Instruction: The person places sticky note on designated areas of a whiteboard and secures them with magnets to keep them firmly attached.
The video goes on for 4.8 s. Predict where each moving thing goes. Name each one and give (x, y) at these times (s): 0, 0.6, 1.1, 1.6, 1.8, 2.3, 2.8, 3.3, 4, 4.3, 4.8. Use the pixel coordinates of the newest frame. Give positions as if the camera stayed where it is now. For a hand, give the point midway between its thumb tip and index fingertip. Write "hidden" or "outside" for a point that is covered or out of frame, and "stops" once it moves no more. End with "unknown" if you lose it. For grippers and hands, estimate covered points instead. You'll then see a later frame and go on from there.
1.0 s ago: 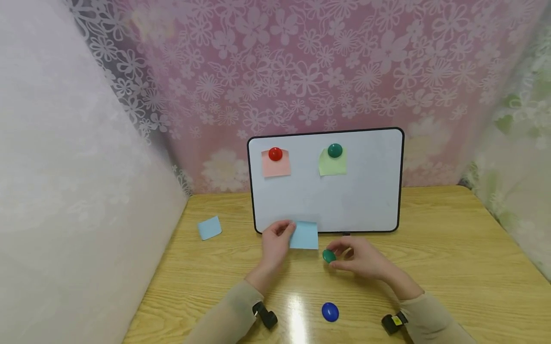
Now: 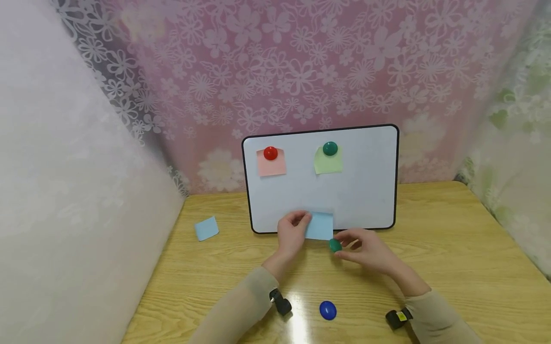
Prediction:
light blue sticky note: (320, 226) (325, 226) (331, 224) (330, 223) (332, 223) (334, 221) (335, 223) (334, 220) stops
round green magnet: (335, 246) (342, 239) (343, 234) (343, 230) (343, 227) (343, 222) (342, 222) (343, 219) (342, 217) (341, 216) (341, 211)
left hand: (317, 213) (321, 213) (327, 213) (328, 212) (330, 212) (332, 209) (333, 211) (332, 208) stops
right hand: (340, 246) (347, 239) (348, 234) (348, 231) (348, 229) (348, 223) (347, 223) (349, 219) (348, 218) (347, 218) (346, 213)

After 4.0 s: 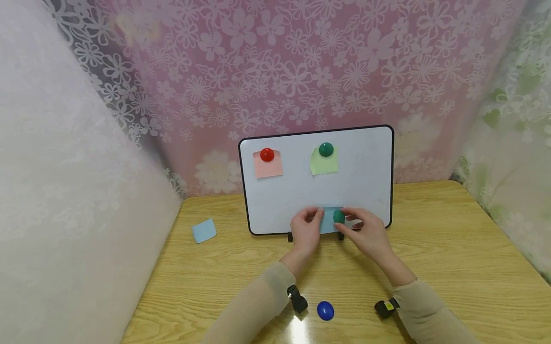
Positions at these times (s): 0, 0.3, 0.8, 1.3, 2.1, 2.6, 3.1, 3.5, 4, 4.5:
round green magnet: (338, 217) (338, 216) (337, 211) (336, 205) (332, 202) stops
right hand: (344, 218) (343, 218) (342, 213) (341, 207) (337, 203) stops

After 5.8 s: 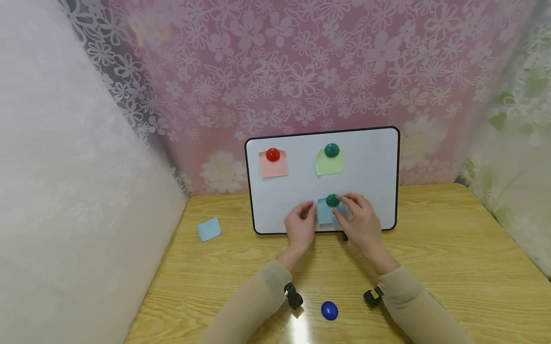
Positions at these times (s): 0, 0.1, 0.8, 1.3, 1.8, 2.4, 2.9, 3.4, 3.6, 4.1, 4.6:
left hand: (320, 204) (320, 204) (311, 211) (299, 218) (279, 225) (243, 228) (217, 229) (206, 228) stops
right hand: (341, 205) (340, 206) (332, 219) (324, 232) (321, 248) (316, 271) (318, 291) (321, 300) (322, 301) (323, 304) (325, 310)

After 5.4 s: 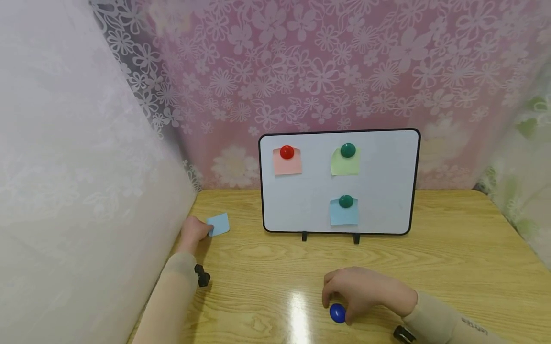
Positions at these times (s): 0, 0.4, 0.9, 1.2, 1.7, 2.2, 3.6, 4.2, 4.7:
light blue sticky note: (218, 225) (218, 224) (218, 224) (218, 225) (218, 225) (216, 224) (223, 220) (230, 220) (235, 220)
round blue magnet: (337, 313) (337, 312) (337, 312) (337, 312) (337, 311) (335, 311) (328, 295) (327, 290) (326, 285)
left hand: (216, 229) (216, 229) (216, 229) (216, 229) (216, 229) (214, 226) (221, 223) (228, 224) (233, 223)
right hand: (341, 316) (341, 314) (340, 314) (340, 313) (340, 312) (338, 311) (332, 297) (331, 292) (330, 288)

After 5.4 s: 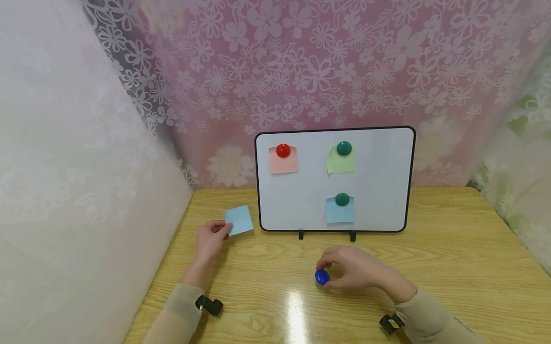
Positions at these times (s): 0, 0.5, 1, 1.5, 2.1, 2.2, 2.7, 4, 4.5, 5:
light blue sticky note: (238, 221) (246, 222) (258, 225) (267, 223) (280, 221) (283, 221) (286, 217) stops
round blue magnet: (323, 277) (322, 272) (321, 272) (321, 268) (317, 261) (316, 258) (314, 255) (306, 230) (302, 218) (296, 210)
left hand: (237, 224) (243, 226) (255, 228) (265, 225) (277, 224) (280, 223) (284, 219) (285, 216) stops
right hand: (327, 280) (326, 273) (325, 274) (324, 270) (321, 262) (320, 260) (318, 256) (310, 231) (306, 220) (300, 212)

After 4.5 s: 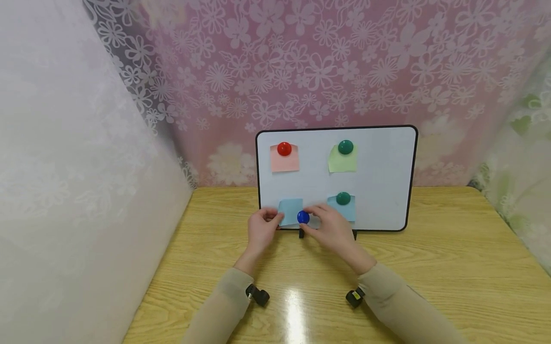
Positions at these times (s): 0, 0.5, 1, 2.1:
round blue magnet: (303, 217) (297, 209) (293, 205) (291, 202)
right hand: (307, 219) (301, 211) (298, 205) (295, 203)

